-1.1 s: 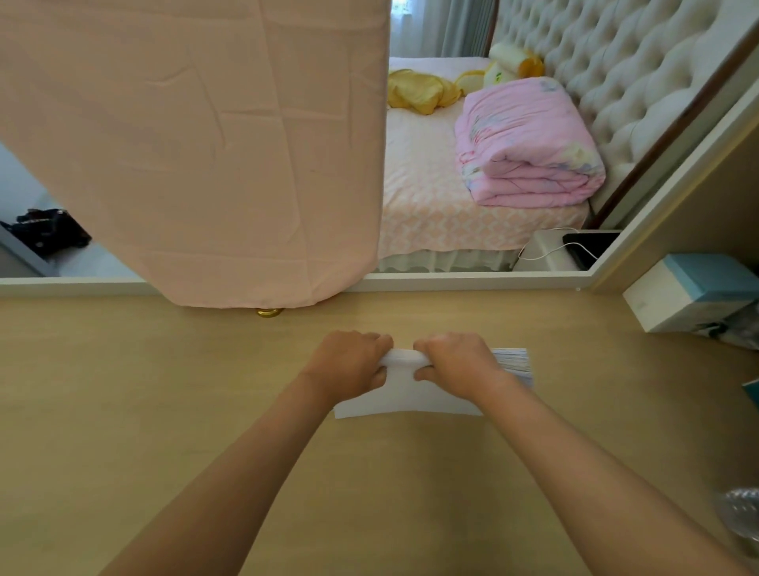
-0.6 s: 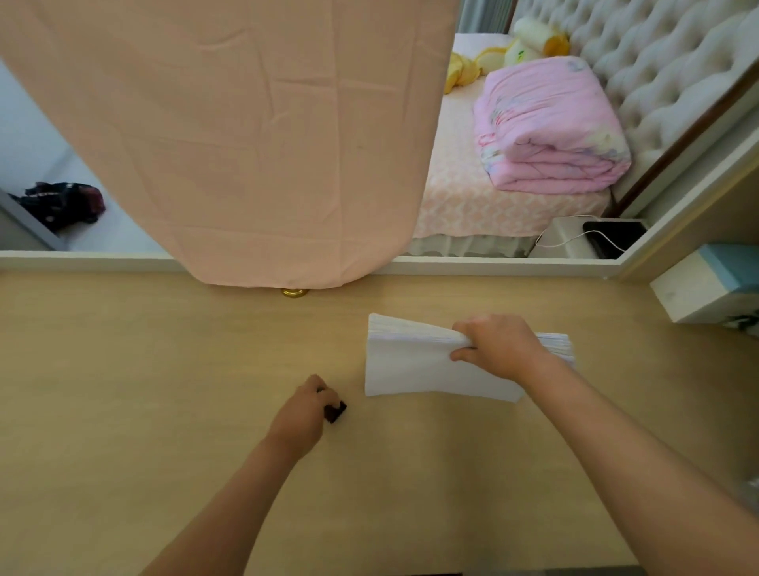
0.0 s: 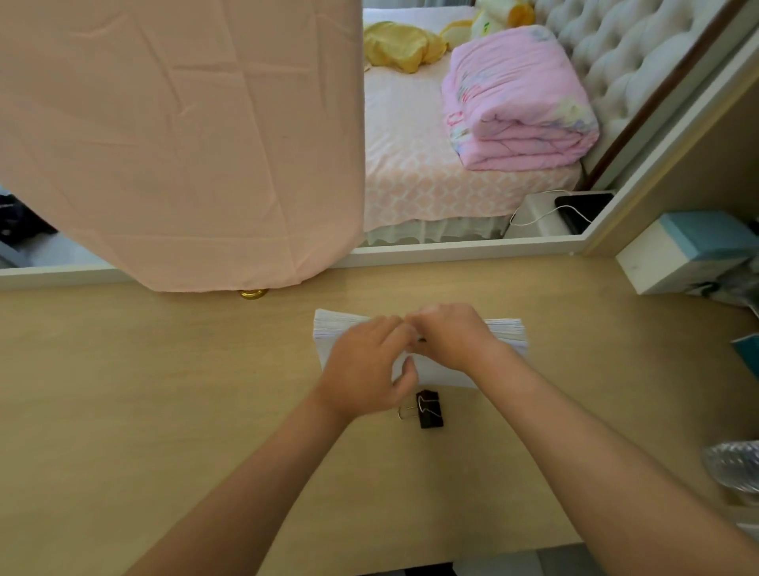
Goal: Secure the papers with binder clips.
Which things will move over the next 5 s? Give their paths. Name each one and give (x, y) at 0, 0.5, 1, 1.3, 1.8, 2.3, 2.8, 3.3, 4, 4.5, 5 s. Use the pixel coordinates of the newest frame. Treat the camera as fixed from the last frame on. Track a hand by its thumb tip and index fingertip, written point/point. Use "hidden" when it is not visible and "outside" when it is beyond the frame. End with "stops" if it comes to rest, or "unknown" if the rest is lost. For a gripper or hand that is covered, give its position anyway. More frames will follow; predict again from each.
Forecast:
stack of white papers: (425, 362) (418, 362) (414, 354) (414, 353) (413, 357) (411, 356) (415, 356) (410, 358) (403, 363) (447, 344) (413, 355)
black binder clip: (429, 410) (429, 410) (420, 402) (422, 406) (387, 291) (390, 288) (422, 298) (422, 313) (394, 306) (378, 303) (400, 298)
left hand: (411, 359)/(413, 341) (379, 345)/(376, 333) (379, 336)/(380, 324) (379, 334)/(380, 323) (377, 339)/(381, 326) (381, 332)/(381, 323) (380, 336)/(381, 324) (378, 338)/(378, 326) (376, 336)/(377, 328) (382, 340)/(375, 342) (376, 338)/(376, 325)
right hand: (402, 335)/(410, 324) (405, 338)/(413, 322) (404, 398)/(427, 394) (435, 398)/(433, 406) (401, 275)/(394, 273) (380, 323)/(394, 257) (416, 312)/(422, 277) (418, 342)/(420, 291) (393, 326)/(398, 268) (351, 310)/(391, 274) (419, 271)/(427, 279)

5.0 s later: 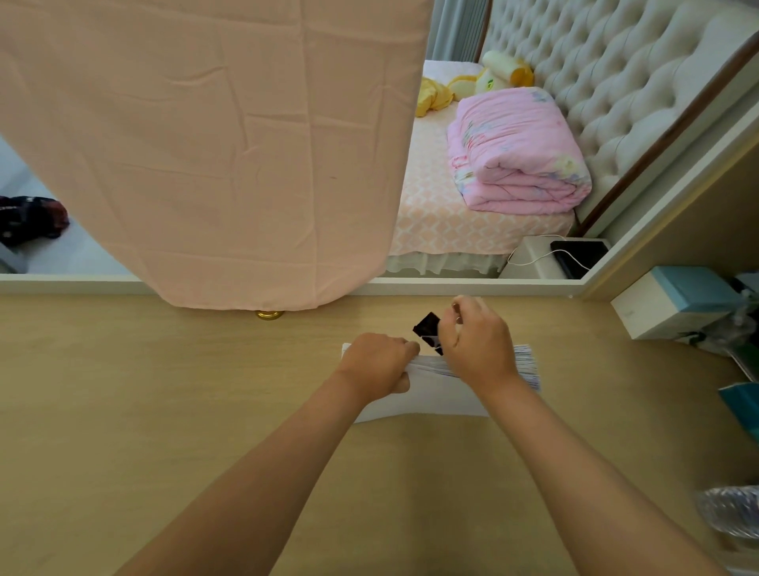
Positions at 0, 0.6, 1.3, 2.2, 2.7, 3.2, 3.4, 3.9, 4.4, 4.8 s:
black binder clip: (429, 330) (432, 346) (418, 360) (435, 359) (437, 360) (432, 364) (440, 361) (433, 358) (435, 354) (380, 347)
left hand: (400, 366)/(399, 354) (397, 365)/(397, 354) (398, 367)/(395, 360) (396, 366)/(394, 357) (395, 372)/(394, 363) (394, 376)/(392, 367) (401, 364)/(396, 352) (401, 364)/(396, 355) (436, 367)/(430, 353) (400, 349)/(397, 342)
right hand: (449, 307)/(453, 314) (452, 319)/(458, 328) (431, 343)/(441, 346) (430, 380)/(430, 339) (427, 325)/(427, 340) (420, 342)/(443, 355) (419, 353)/(425, 360) (458, 368)/(451, 345) (480, 362)/(496, 324) (466, 363)/(455, 369)

